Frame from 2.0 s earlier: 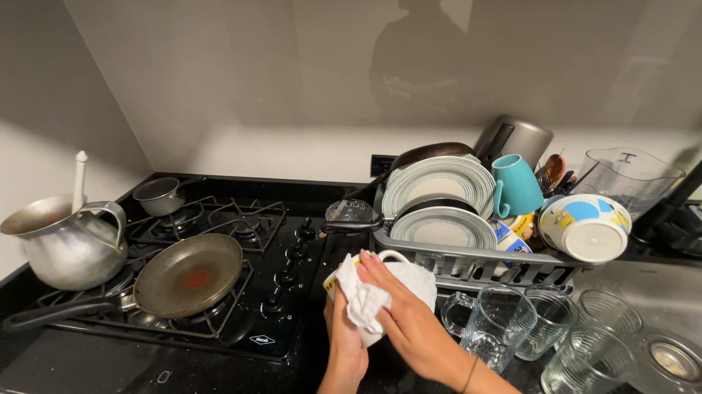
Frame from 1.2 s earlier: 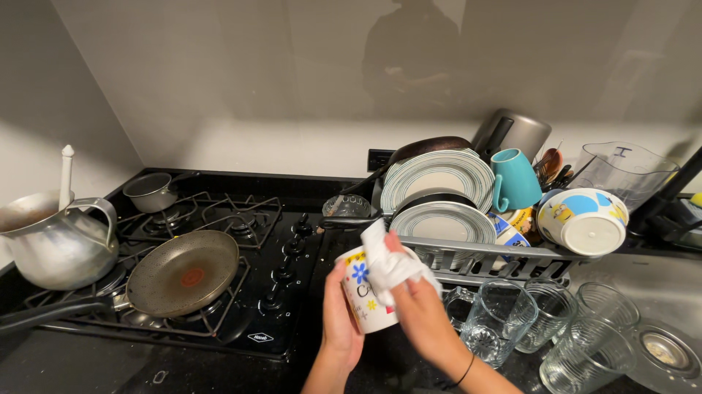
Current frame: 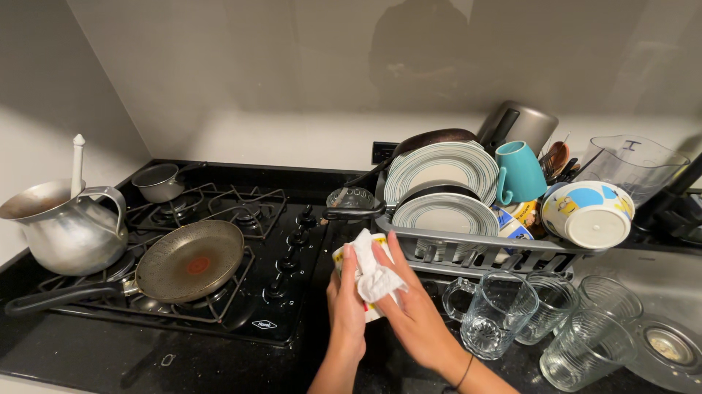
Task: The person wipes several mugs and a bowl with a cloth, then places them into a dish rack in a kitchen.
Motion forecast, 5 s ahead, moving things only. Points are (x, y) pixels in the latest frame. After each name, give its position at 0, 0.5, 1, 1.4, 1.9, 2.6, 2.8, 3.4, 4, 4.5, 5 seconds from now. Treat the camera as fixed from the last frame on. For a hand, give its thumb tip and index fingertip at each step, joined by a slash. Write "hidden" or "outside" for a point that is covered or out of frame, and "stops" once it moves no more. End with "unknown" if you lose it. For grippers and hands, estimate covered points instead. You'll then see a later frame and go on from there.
white mug with colorful coffee print: (364, 280) (378, 286) (365, 281) (353, 285) (356, 295) (368, 298) (362, 300) (364, 287) (371, 281) (356, 277) (371, 285)
white wiping cloth: (374, 274) (403, 253) (425, 302) (433, 240) (385, 288) (396, 311) (391, 327) (380, 334) (387, 328) (373, 323) (384, 310)
left hand: (346, 251)/(365, 250) (354, 254)/(373, 262) (342, 251)/(358, 256) (326, 257)/(340, 267) (336, 261)/(353, 263) (369, 271)/(379, 270) (344, 261)/(370, 258) (340, 258)/(362, 265) (356, 262)/(366, 276) (349, 252)/(351, 269) (361, 257)/(354, 272)
right hand: (371, 292)/(375, 243) (399, 256)/(401, 228) (398, 239)/(396, 240) (413, 190)/(410, 190) (377, 222)/(362, 230) (395, 236)/(389, 214) (355, 291)/(357, 240) (378, 267)/(380, 236) (393, 247)/(382, 283) (372, 290)/(385, 254) (389, 272)/(380, 282)

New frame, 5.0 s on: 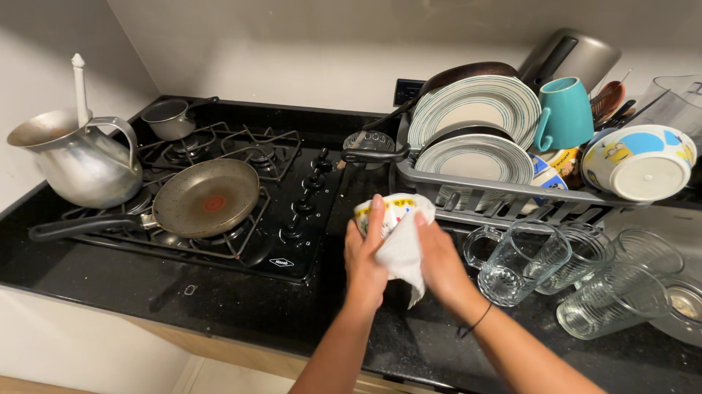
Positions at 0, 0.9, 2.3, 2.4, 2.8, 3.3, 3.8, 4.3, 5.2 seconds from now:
white mug with colorful coffee print: (392, 227) (414, 252) (404, 265) (404, 261) (413, 276) (401, 267) (412, 257) (397, 259) (400, 264)
white wiping cloth: (404, 252) (448, 264) (413, 270) (406, 272) (409, 243) (405, 250) (422, 278) (411, 268) (413, 255)
left hand: (385, 195)/(374, 213) (376, 212)/(371, 241) (378, 233)/(379, 261) (376, 231)/(384, 256) (374, 225)/(388, 277) (351, 215)/(385, 257) (380, 229)/(404, 232) (376, 241)/(402, 246) (366, 234)/(399, 238)
right hand: (412, 214)/(400, 225) (432, 213)/(410, 229) (420, 248)/(410, 246) (407, 254)/(410, 241) (401, 220)/(416, 232) (404, 245)/(402, 229) (428, 235)/(404, 250) (398, 258)/(394, 235) (391, 260)/(410, 236)

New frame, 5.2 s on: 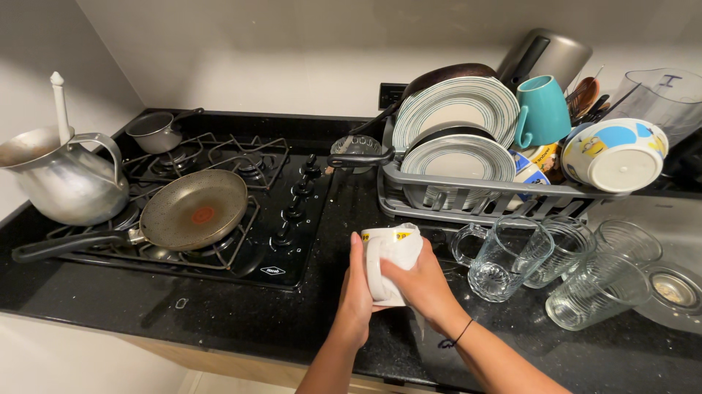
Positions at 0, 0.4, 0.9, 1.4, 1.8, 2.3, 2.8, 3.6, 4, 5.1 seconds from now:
white mug with colorful coffee print: (388, 266) (384, 266) (400, 256) (403, 264) (405, 245) (388, 236) (386, 239) (382, 230) (380, 232) (397, 258)
white wiping cloth: (401, 256) (406, 248) (412, 247) (434, 234) (429, 286) (425, 266) (426, 258) (435, 247) (428, 246) (408, 298)
left hand: (353, 238)/(387, 240) (341, 235)/(380, 240) (362, 222)/(372, 247) (381, 229)/(385, 261) (350, 226)/(347, 253) (341, 247)/(344, 270) (341, 251)/(347, 270) (334, 239)/(333, 262) (333, 219)/(339, 246) (384, 226)/(405, 240)
right hand: (379, 263)/(398, 238) (395, 241)/(380, 239) (387, 246)/(395, 235) (416, 201)/(408, 233) (425, 221)/(405, 223) (406, 256)/(404, 230) (443, 244)/(419, 231) (421, 241)/(423, 220) (412, 237)/(395, 247) (410, 230)/(395, 247)

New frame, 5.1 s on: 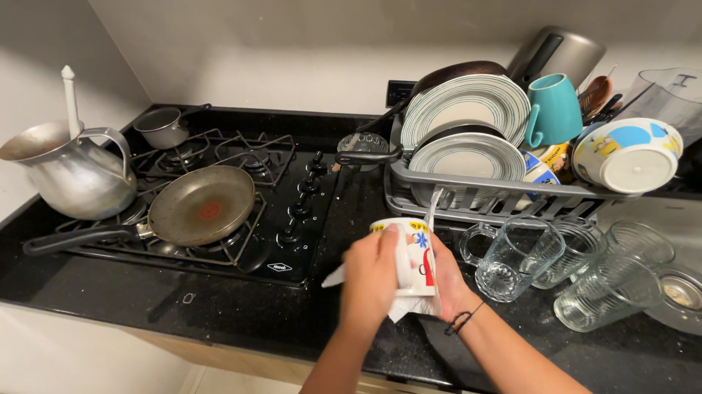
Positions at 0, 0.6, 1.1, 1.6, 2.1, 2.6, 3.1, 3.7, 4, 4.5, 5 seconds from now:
white mug with colorful coffee print: (405, 258) (401, 261) (375, 256) (379, 252) (377, 263) (382, 265) (389, 266) (377, 262) (373, 257) (371, 255) (375, 261)
white wiping cloth: (415, 298) (413, 297) (428, 226) (417, 245) (418, 236) (430, 260) (424, 214) (424, 240) (427, 225) (426, 225) (418, 254)
left hand: (392, 226)/(413, 240) (399, 244)/(384, 248) (388, 244)/(353, 238) (402, 258)/(346, 225) (409, 249)/(377, 238) (412, 260)/(380, 237) (423, 256)/(377, 241) (396, 237)/(379, 239) (364, 232)/(379, 230) (372, 235)/(376, 232) (403, 251)/(378, 239)
right hand: (418, 230)/(402, 246) (420, 235)/(408, 245) (437, 207)/(434, 215) (410, 213)/(407, 229) (409, 224)/(409, 218) (407, 228)/(405, 242) (433, 228)/(426, 234) (430, 221)/(424, 234) (433, 225)/(418, 221) (433, 225)/(420, 214) (407, 225)/(397, 249)

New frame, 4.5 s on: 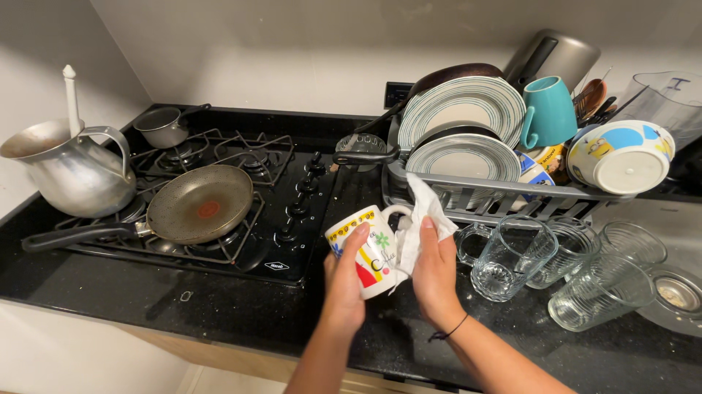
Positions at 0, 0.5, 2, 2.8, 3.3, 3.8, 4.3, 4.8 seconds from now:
white mug with colorful coffee print: (366, 252) (370, 257) (385, 252) (386, 263) (395, 249) (397, 253) (385, 247) (382, 246)
white wiping cloth: (421, 222) (413, 251) (420, 206) (406, 288) (394, 254) (394, 259) (412, 262) (408, 243)
left hand: (367, 231)/(371, 229) (397, 248)/(373, 236) (410, 274)/(378, 223) (393, 309)/(401, 244) (405, 271)/(395, 215) (407, 302)/(396, 247) (383, 258)/(402, 229) (408, 288)/(398, 232)
right hand: (428, 222)/(415, 212) (402, 222)/(392, 246) (438, 213)/(427, 201) (414, 296)/(403, 292) (401, 281)/(396, 282) (407, 285)/(405, 285) (418, 232)/(407, 254) (400, 252)/(399, 254)

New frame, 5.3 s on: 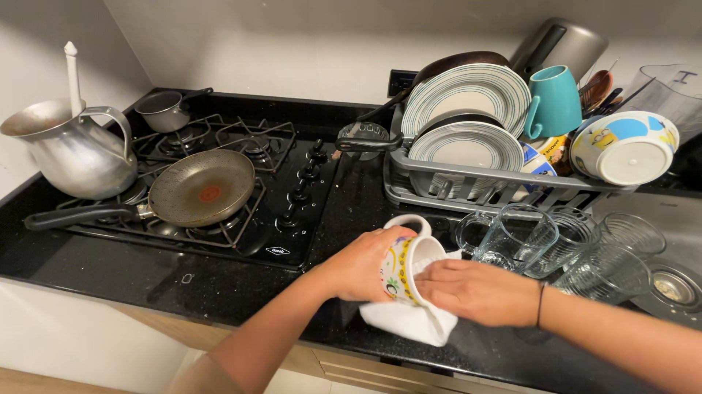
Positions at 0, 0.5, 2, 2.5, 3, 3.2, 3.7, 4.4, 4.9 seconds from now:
white mug with colorful coffee print: (404, 268) (402, 277) (389, 251) (432, 244) (444, 249) (443, 250) (447, 250) (437, 248) (420, 232)
white wiping cloth: (417, 315) (437, 309) (430, 283) (469, 306) (471, 307) (471, 308) (476, 308) (477, 303) (501, 300)
left hand: (402, 302)/(416, 239) (393, 322)/(413, 251) (411, 278)/(374, 237) (454, 270)/(420, 235) (462, 279)/(429, 238) (461, 280)/(428, 240) (465, 279)/(432, 238) (462, 275)/(421, 234) (444, 258)/(401, 218)
right hand: (434, 302)/(418, 293) (433, 292)/(411, 282) (444, 267)/(435, 267) (478, 273)/(475, 293) (483, 274)/(485, 297) (481, 275)/(485, 299) (486, 275)/(487, 297) (486, 275)/(489, 294) (498, 271)/(525, 278)

